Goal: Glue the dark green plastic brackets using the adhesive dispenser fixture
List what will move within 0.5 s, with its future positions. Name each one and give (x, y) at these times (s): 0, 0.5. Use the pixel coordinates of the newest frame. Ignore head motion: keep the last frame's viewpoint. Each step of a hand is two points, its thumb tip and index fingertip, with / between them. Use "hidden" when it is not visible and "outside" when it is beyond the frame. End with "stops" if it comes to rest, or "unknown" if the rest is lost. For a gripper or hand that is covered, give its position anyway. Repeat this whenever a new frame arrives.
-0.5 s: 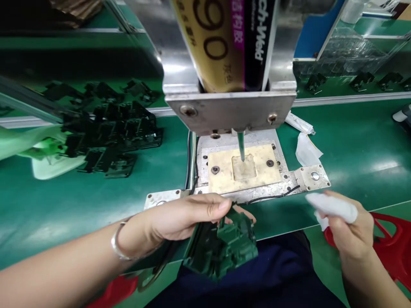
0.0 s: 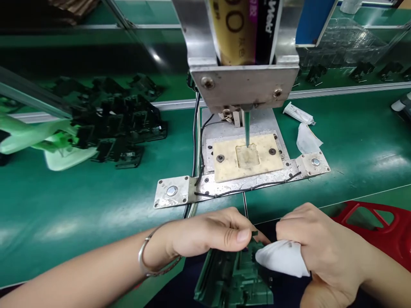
dark green plastic bracket: (234, 275) (223, 251)
white wiping cloth: (283, 258) (342, 226)
left hand: (266, 244)/(247, 266) (217, 305)/(226, 204)
right hand: outside/(295, 268) (313, 243)/(314, 225)

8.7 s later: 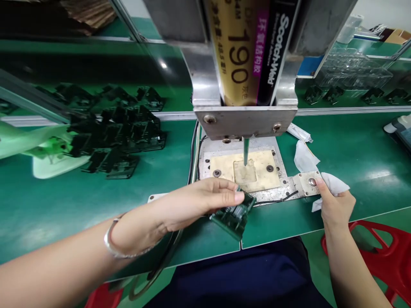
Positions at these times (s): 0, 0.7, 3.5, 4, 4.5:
dark green plastic bracket: (234, 214) (255, 277) hidden hidden hidden
white wiping cloth: (331, 187) (299, 295) (332, 191) (332, 190) (326, 186)
left hand: (248, 192)/(240, 196) outside/(250, 252) unknown
right hand: (318, 179)/(320, 177) outside/(277, 297) (327, 181)/(318, 183) (327, 180)/(318, 179) (312, 178)/(311, 176)

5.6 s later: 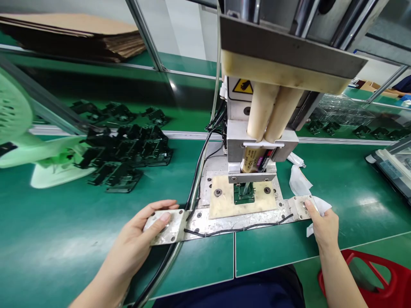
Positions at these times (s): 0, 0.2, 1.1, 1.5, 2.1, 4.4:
dark green plastic bracket: (243, 192) (243, 192) (243, 192) (243, 192) (243, 192) outside
white wiping cloth: (319, 209) (319, 209) (319, 209) (319, 209) (321, 208) outside
left hand: (172, 212)/(172, 204) (171, 212)/(172, 204) (171, 212)/(170, 204) (173, 211)/(172, 204) (176, 212)/(172, 204) (256, 269)/(263, 298)
right hand: (305, 200)/(306, 200) (305, 200)/(306, 200) (305, 200)/(306, 200) (305, 200)/(306, 199) (306, 200)/(309, 199) outside

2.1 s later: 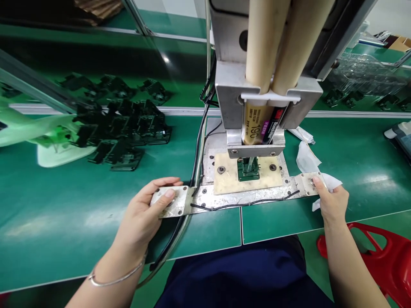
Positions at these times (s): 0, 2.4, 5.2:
dark green plastic bracket: (248, 169) (231, 298) hidden
white wiping cloth: (328, 185) (286, 280) (326, 189)
left hand: (179, 188)/(176, 181) (261, 243)/(269, 265) (185, 132)/(185, 123)
right hand: (312, 177)/(315, 177) outside/(279, 281) (317, 180)/(314, 180)

